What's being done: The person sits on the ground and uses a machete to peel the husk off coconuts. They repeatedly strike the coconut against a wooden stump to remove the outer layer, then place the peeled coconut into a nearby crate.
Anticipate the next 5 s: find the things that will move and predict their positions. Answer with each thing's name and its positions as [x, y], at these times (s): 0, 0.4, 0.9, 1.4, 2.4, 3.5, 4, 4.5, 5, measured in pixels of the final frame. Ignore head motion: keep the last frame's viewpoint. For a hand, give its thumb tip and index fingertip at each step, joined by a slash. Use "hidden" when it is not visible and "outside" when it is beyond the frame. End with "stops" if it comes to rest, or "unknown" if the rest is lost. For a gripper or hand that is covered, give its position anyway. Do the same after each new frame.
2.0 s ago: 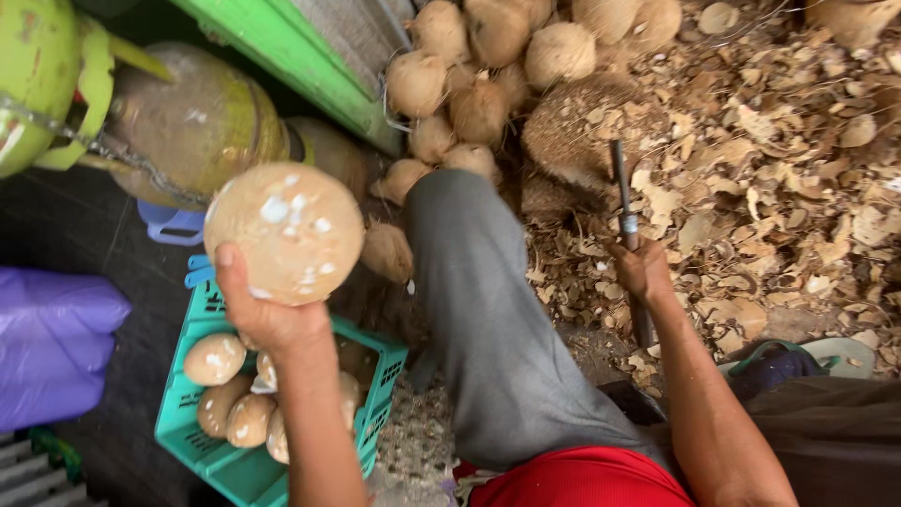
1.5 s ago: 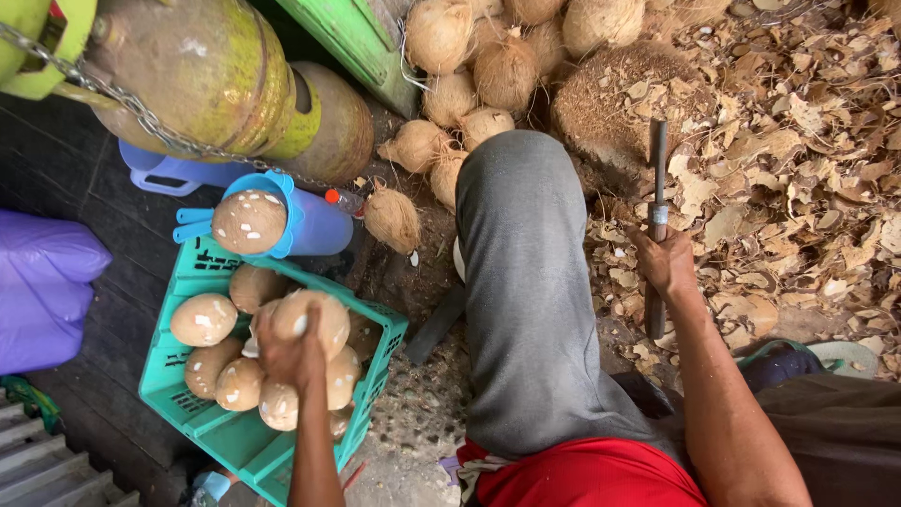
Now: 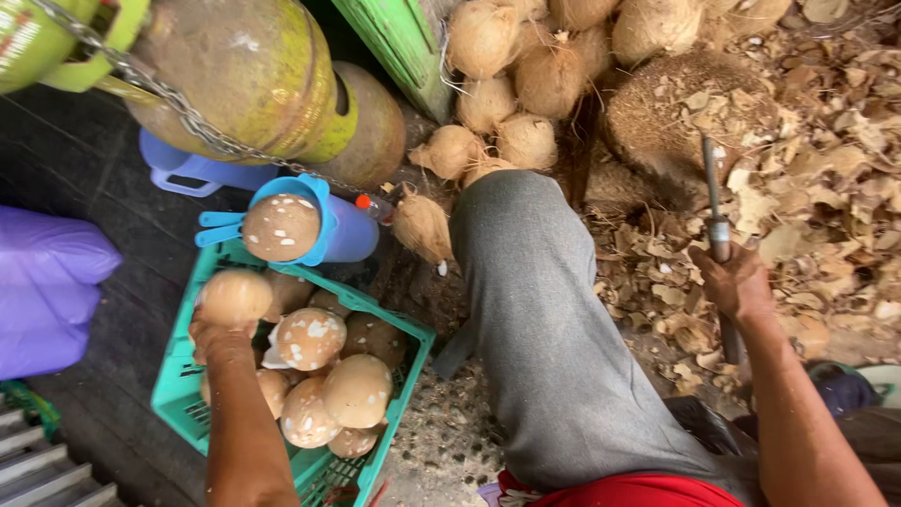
cleaver-style machete with wooden handle: [719, 239] [676, 239] [719, 235] [729, 269] [805, 245] [688, 237] [736, 169] [856, 283] [852, 242]
smooth peeled coconut: [235, 299] [204, 282] hidden hidden hidden hidden hidden hidden hidden
brown fibrous coconut: [549, 79] [549, 79] [549, 79] [549, 79] [549, 79] [554, 65] [640, 35] [699, 193] [709, 172]
left hand: [186, 322]/[171, 343] [246, 313]/[206, 317] [357, 170]/[343, 135] [725, 394]/[850, 376] outside [584, 59]/[526, 48] [671, 42]/outside [735, 218]/[722, 148] [718, 131]/[689, 122]
right hand: [692, 255]/[704, 273] [658, 251]/[664, 267] [710, 239]/[705, 254] [721, 292]/[719, 297] [788, 265]/[785, 270] [686, 251]/[682, 258] [724, 182]/[714, 203] [840, 279]/[828, 283] [816, 256]/[800, 279]

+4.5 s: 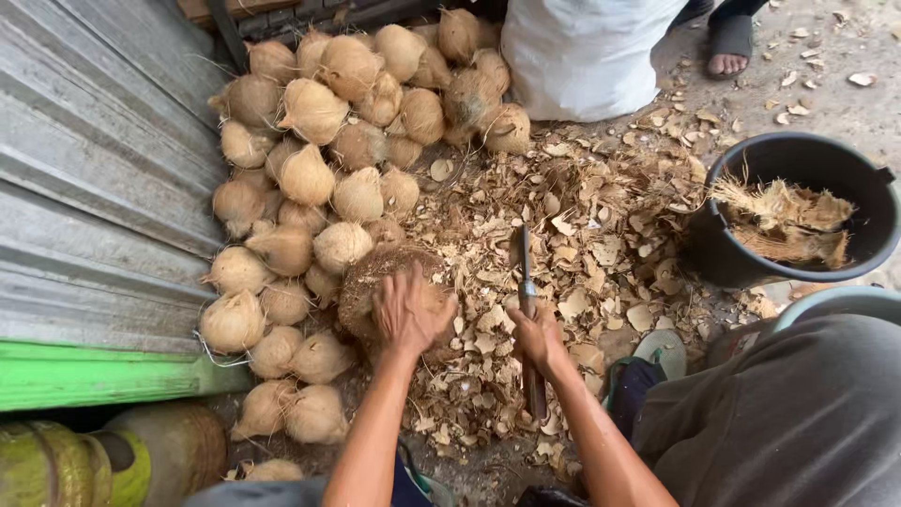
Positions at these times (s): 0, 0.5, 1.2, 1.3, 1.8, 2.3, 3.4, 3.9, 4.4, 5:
cleaver-style machete with wooden handle: [528, 299] [482, 290] [469, 305] [484, 270] [484, 313] [498, 303] [466, 302] [461, 331] [464, 329] [479, 292]
brown fibrous coconut: [412, 307] [399, 299] [403, 309] [407, 295] [404, 295] [412, 312] [399, 288] [387, 307] [408, 307] [411, 295]
left hand: [448, 304]/[411, 268] [381, 274]/[377, 269] [388, 268]/[377, 272] [388, 268]/[375, 273] [417, 284]/[379, 251] [418, 278]/[384, 267] [387, 252]/[383, 267] [373, 280]/[372, 282] [398, 272]/[397, 279] [388, 271]/[390, 283]
right hand: [514, 306]/[522, 305] [469, 316]/[480, 331] [462, 316]/[467, 328] [466, 303]/[475, 317] [476, 339]/[482, 346] [483, 315]/[493, 332] [454, 310]/[457, 323] [458, 353]/[468, 353] [459, 340]/[464, 353] [462, 325]/[474, 345]

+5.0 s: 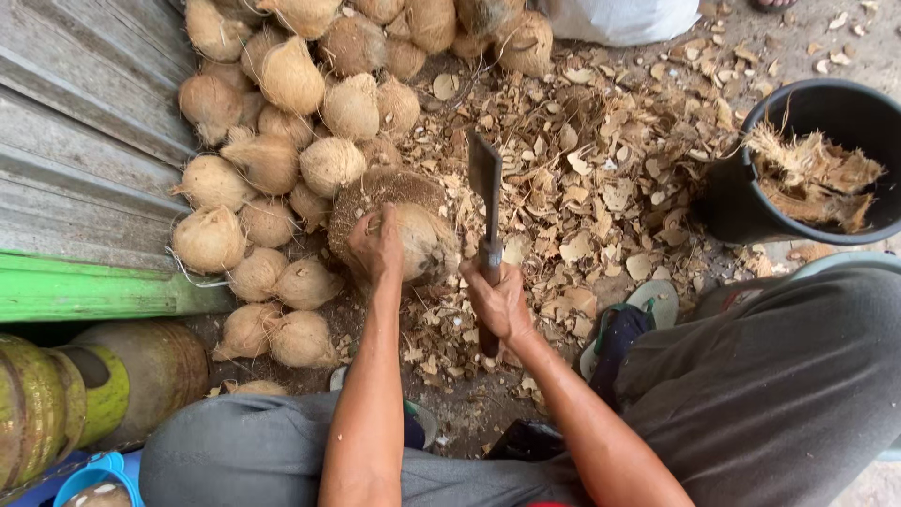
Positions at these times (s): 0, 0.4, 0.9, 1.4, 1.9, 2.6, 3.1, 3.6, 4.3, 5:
cleaver-style machete with wooden handle: [491, 249] [489, 251] [493, 283] [493, 283] [493, 283] [493, 283] [493, 283] [493, 283] [498, 269] [466, 284]
brown fibrous coconut: [408, 244] [396, 255] [406, 277] [394, 278] [387, 277] [373, 273] [375, 275] [386, 261] [395, 262] [399, 263]
tuft of torn husk fibre: hidden hidden hidden [426, 332] [596, 230] [431, 271] outside hidden hidden hidden
left hand: [386, 216]/[387, 229] [372, 221]/[376, 229] [402, 267]/[366, 228] [399, 245]/[352, 255] [384, 262]/[361, 244] [387, 258]/[353, 239] [386, 254]/[343, 242] [402, 254]/[361, 226] [375, 236]/[375, 236] [368, 230]/[383, 239]
right hand: [466, 282]/[476, 304] [472, 278]/[487, 293] [444, 273]/[456, 269] [419, 313]/[435, 330] [598, 218]/[592, 250] [441, 261]/[444, 252] outside unknown

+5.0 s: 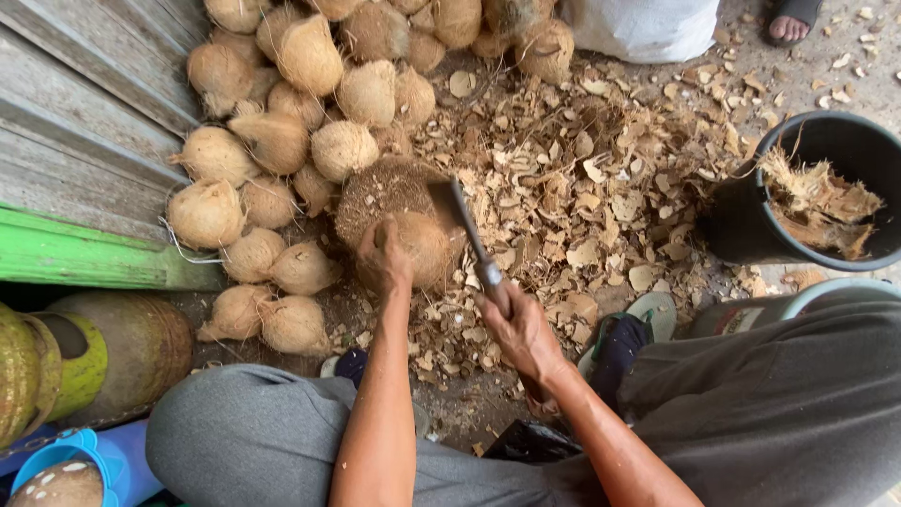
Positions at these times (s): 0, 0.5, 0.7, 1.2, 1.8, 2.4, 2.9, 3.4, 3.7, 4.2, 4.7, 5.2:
cleaver-style machete with wooden handle: [489, 275] [507, 265] [475, 281] [483, 274] [483, 275] [486, 288] [487, 279] [489, 266] [481, 269] [496, 256] [484, 280] [486, 271]
left hand: [381, 213]/[393, 225] [387, 213]/[395, 230] [393, 213]/[392, 221] [402, 206]/[398, 219] [430, 225]/[394, 218] [406, 225]/[395, 224] [398, 204]/[406, 233] [404, 196]/[411, 221] [405, 195]/[406, 232] [414, 210]/[410, 229] [401, 212]/[389, 225] [388, 199]/[393, 222]
right hand: [484, 301]/[490, 313] [483, 296]/[495, 313] [467, 299]/[479, 320] [471, 292]/[481, 303] [472, 295]/[485, 313] [471, 308]/[486, 326] [479, 297]/[492, 319] [473, 284]/[488, 304] [473, 288]/[482, 307] [482, 288]/[493, 304] [469, 315]/[484, 323] [472, 288]/[488, 307]

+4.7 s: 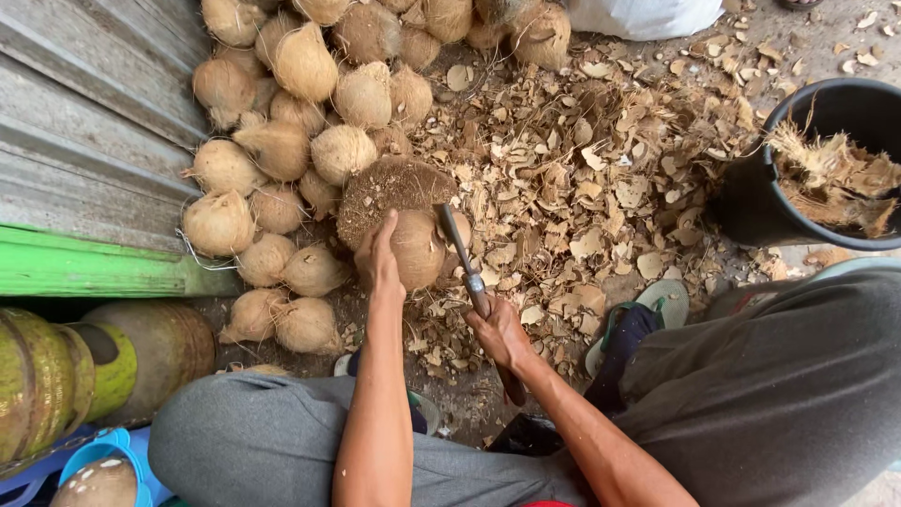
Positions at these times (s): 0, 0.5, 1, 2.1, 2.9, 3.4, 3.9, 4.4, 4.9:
cleaver-style machete with wooden handle: [474, 284] [470, 277] [472, 270] [462, 275] [478, 271] [464, 280] [475, 279] [470, 284] [507, 250]
left hand: [391, 222]/[382, 234] [379, 210]/[386, 231] [385, 201]/[382, 218] [369, 228]/[364, 232] [377, 222]/[386, 234] [381, 217]/[386, 229] [387, 212]/[394, 230] [401, 218]/[402, 237] [404, 210]/[402, 226]
right hand: [464, 318]/[479, 326] [460, 293]/[476, 311] [460, 285]/[467, 304] [453, 309]/[471, 316] [458, 302]/[467, 317] [456, 294]/[464, 314] [466, 290]/[471, 301] [465, 292]/[473, 308] [483, 280]/[497, 300]

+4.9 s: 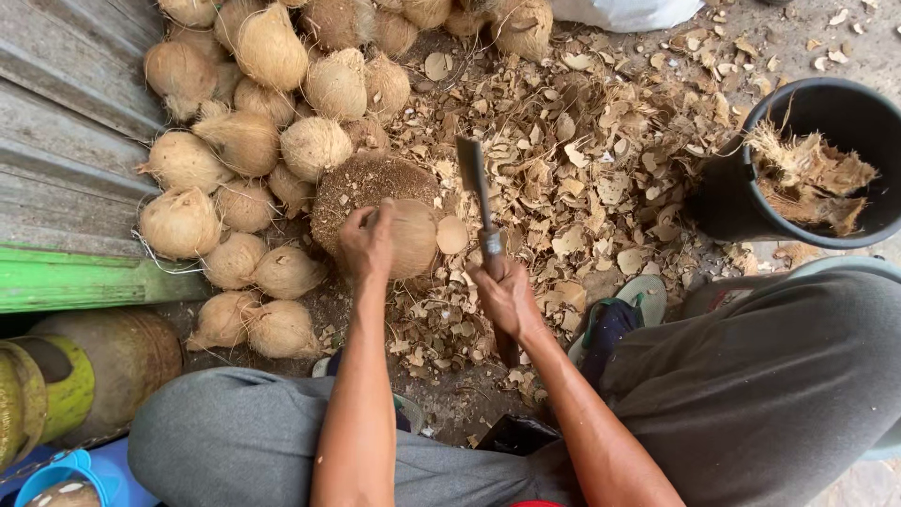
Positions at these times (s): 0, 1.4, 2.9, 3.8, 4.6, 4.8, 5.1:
cleaver-style machete with wooden handle: [491, 244] [452, 281] [463, 265] [447, 285] [449, 269] [447, 274] [460, 264]
brown fibrous coconut: [396, 239] [375, 258] [374, 239] [364, 268] [369, 252] [370, 244] [372, 241]
left hand: [385, 203]/[383, 220] [352, 231]/[352, 237] [356, 211]/[359, 225] [351, 215]/[352, 232] [350, 217]/[361, 231] [355, 210]/[365, 229] [356, 209]/[361, 223]
right hand: [468, 274]/[482, 294] [449, 307]/[459, 319] [438, 299]/[436, 304] [440, 291]/[441, 301] [435, 297]/[454, 310] stops

